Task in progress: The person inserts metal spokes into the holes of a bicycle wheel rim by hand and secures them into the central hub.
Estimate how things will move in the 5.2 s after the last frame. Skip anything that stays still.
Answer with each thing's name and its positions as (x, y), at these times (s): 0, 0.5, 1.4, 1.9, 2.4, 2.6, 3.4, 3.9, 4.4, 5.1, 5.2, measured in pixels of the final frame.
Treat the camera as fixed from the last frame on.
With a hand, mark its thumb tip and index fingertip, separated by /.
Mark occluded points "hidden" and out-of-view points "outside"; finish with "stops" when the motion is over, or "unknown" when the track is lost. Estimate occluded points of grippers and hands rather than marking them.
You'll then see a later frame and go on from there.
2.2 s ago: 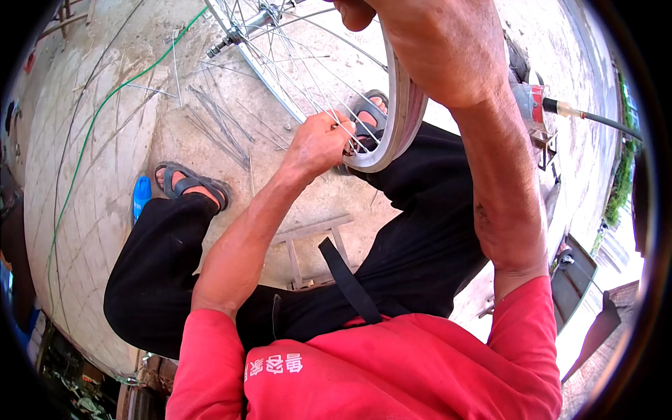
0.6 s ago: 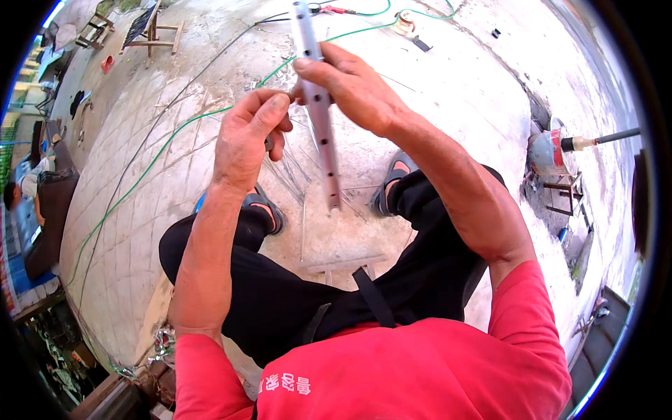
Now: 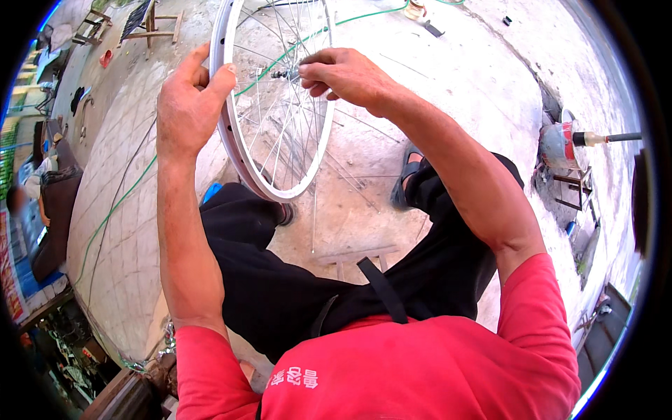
silver spoked bicycle wheel: (275, 84) (275, 81) (271, 73) (271, 71) (271, 74) (269, 83) (264, 94) (262, 95) (264, 97) (260, 93) (259, 92)
small dark metal spoke wrench: (315, 119) (327, 114) (305, 118) (303, 120) (281, 111) (278, 109) (263, 101) hidden hidden hidden hidden
left hand: (228, 68)/(214, 48) (219, 70)/(207, 56) (197, 86)/(189, 72) (207, 87)/(195, 67) (230, 84)/(218, 68) (221, 83)/(213, 76) (205, 69)/(203, 71) (213, 52)/(211, 61) (225, 33)/(227, 46) (206, 47)/(205, 55) (203, 50)/(202, 57)
right hand: (301, 71)/(305, 72) (319, 121)/(326, 116) (303, 124)/(303, 123) (303, 125)/(299, 126) (283, 111)/(275, 115) (284, 96)/(275, 101) (269, 95)/(260, 105) (277, 90)/(269, 98) (286, 84)/(278, 91) (274, 95)/(269, 102) (272, 98)/(267, 104)

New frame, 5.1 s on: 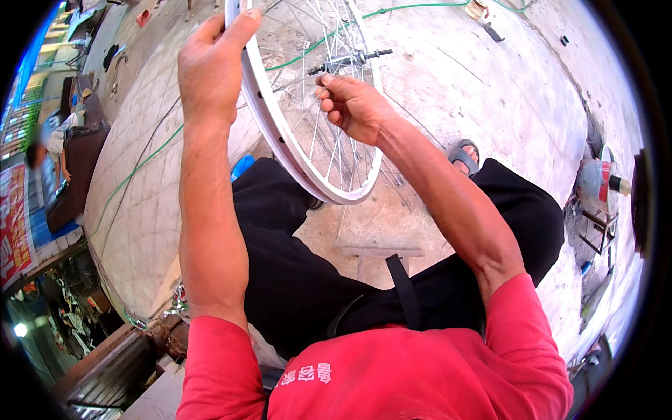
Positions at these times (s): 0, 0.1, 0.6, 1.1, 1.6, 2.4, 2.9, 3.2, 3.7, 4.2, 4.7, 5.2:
silver spoked bicycle wheel: (312, 76) (310, 75) (312, 72) (314, 71) (316, 68) (305, 72) (297, 69) (303, 64) (311, 61) (315, 56) (320, 56) (317, 71)
left hand: (251, 16)/(250, 25) (247, 19)/(246, 26) (240, 22)/(243, 27) (236, 24)/(237, 28) (229, 23)/(235, 30) (212, 32)/(218, 32) (191, 51)/(201, 46) (193, 60)/(201, 53) (191, 53)/(225, 49) (181, 58)/(227, 72) (184, 52)/(230, 68) (172, 49)/(210, 87)
right hand: (324, 78)/(318, 84) (322, 80)/(316, 86) (315, 89)/(309, 95) (310, 87)/(307, 96) (309, 93)/(316, 76) (280, 125)/(284, 117) (267, 128)/(272, 118) (263, 130)/(268, 120) (262, 123)/(270, 113) (261, 118)/(272, 106) (262, 121)/(271, 107) (262, 112)/(274, 101)

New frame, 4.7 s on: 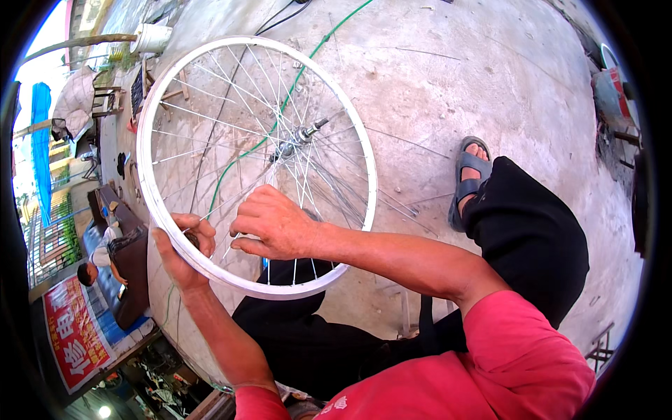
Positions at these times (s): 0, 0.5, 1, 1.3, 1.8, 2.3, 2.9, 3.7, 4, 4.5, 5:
silver spoked bicycle wheel: (259, 164) (270, 170) (282, 176) (285, 181) (283, 175) (259, 232) (285, 249) (284, 245) (284, 246) (295, 304) (329, 296)
left hand: (150, 233)/(192, 219) (143, 224)/(187, 237) (143, 227)/(202, 237) (145, 228)/(194, 228) (150, 230)/(192, 226) (142, 231)/(180, 264) (171, 221)/(193, 233) (167, 214)/(186, 218) (166, 207)/(187, 206) (185, 185)/(221, 177) (202, 166)/(237, 150)
right hand: (240, 247)/(241, 232) (235, 242)/(239, 229) (224, 231)/(229, 219) (218, 231)/(227, 218) (222, 235)/(227, 219) (236, 273)/(234, 265) (231, 279)/(235, 270) (232, 283)/(240, 273) (234, 281)/(238, 268) (245, 292)/(247, 270) (247, 285)/(298, 258)

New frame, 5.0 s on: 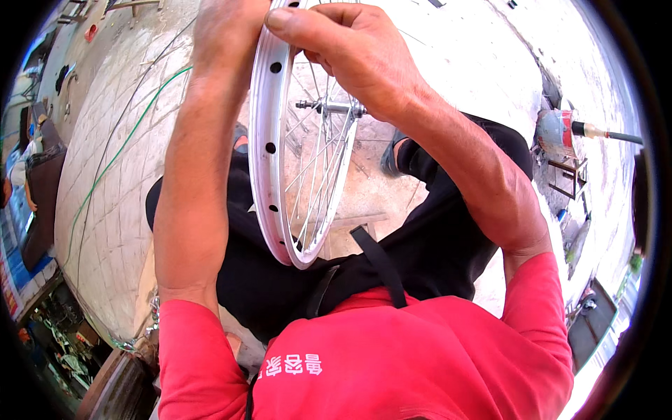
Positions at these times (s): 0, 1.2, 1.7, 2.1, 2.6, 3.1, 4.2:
silver spoked bicycle wheel: (304, 121) (427, 56) (423, 51) (432, 55) (418, 59) (415, 59) (346, 75)
thin metal spoke: hidden (303, 140) (303, 140) (303, 140) (299, 163) (311, 98) (93, 81)
left hand: outside (332, 158)/(333, 155) (331, 162)/(330, 158) (296, 150)/(295, 148) (291, 178)/(289, 179) (299, 141)/(296, 142) unknown
right hand: (281, 13)/(299, 53) outside outside outside outside outside/(398, 3) (333, 6)/(329, 56)

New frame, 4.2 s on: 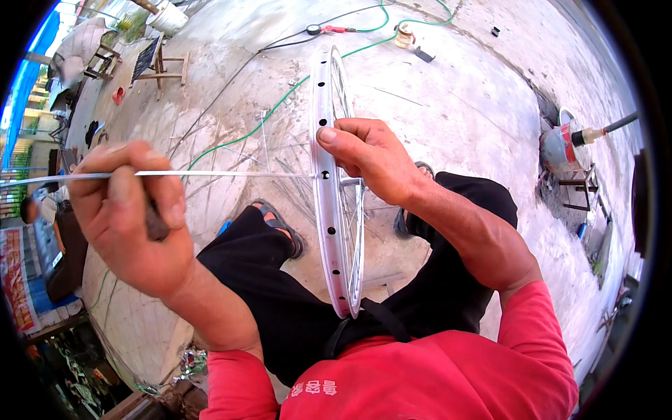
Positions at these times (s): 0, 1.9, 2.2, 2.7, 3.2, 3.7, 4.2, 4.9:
silver spoked bicycle wheel: (338, 181) (303, 170) (301, 168) (297, 172) stops
thin metal spoke: (152, 173) (150, 102) (131, 110) (121, 118) (121, 130) (118, 127) (118, 135) (116, 130)
small dark metal spoke wrench: (155, 222) (232, 151) (216, 156) (210, 157) (205, 160) (210, 159) (207, 161) (204, 161)
left hand: (117, 180)/(119, 154) (214, 115)/(211, 110) (198, 118)/(195, 114) (191, 121)/(187, 116) (185, 128)/(182, 125) (191, 127)/(190, 122) (185, 127)/(199, 126) (186, 131)/(202, 128)
right hand: (321, 133)/(327, 163) (268, 142)/(262, 146) (259, 138)/(249, 140) (252, 143)/(239, 142) (251, 145)/(235, 144) (249, 145)/(238, 148) (242, 150)/(234, 146) (240, 151)/(234, 149)

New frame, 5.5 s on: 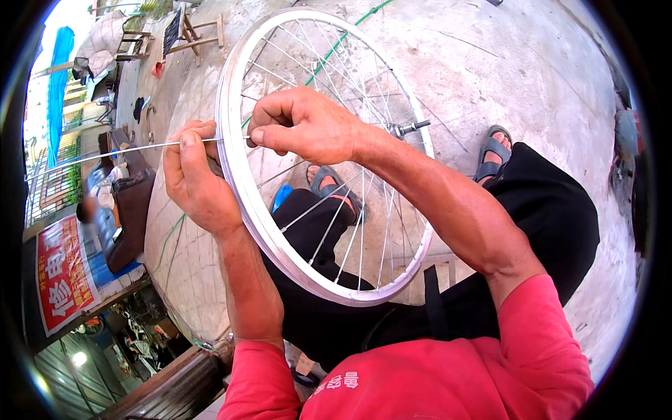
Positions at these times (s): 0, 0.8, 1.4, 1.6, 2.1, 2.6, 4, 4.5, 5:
silver spoked bicycle wheel: (327, 155) (325, 156) (324, 156) (324, 154) (325, 152) (325, 153) (316, 161) stops
thin metal spoke: (131, 150) (121, 155) (121, 156) (119, 156) (119, 159) (118, 157) (135, 189) (134, 189) (134, 182)
left hand: (184, 137)/(205, 126) (190, 138)/(209, 130) (197, 142)/(215, 136) (197, 140)/(215, 135) (196, 142)/(216, 134) (198, 141)/(217, 134) (204, 161)/(215, 152) stops
right hand: (258, 138)/(266, 145) (251, 147)/(254, 145) (248, 150)/(255, 146) (250, 148)/(257, 146) (251, 150)/(258, 145) (250, 146)/(257, 143) (259, 160)/(268, 157) (256, 162)/(266, 157) (256, 162)/(263, 159)

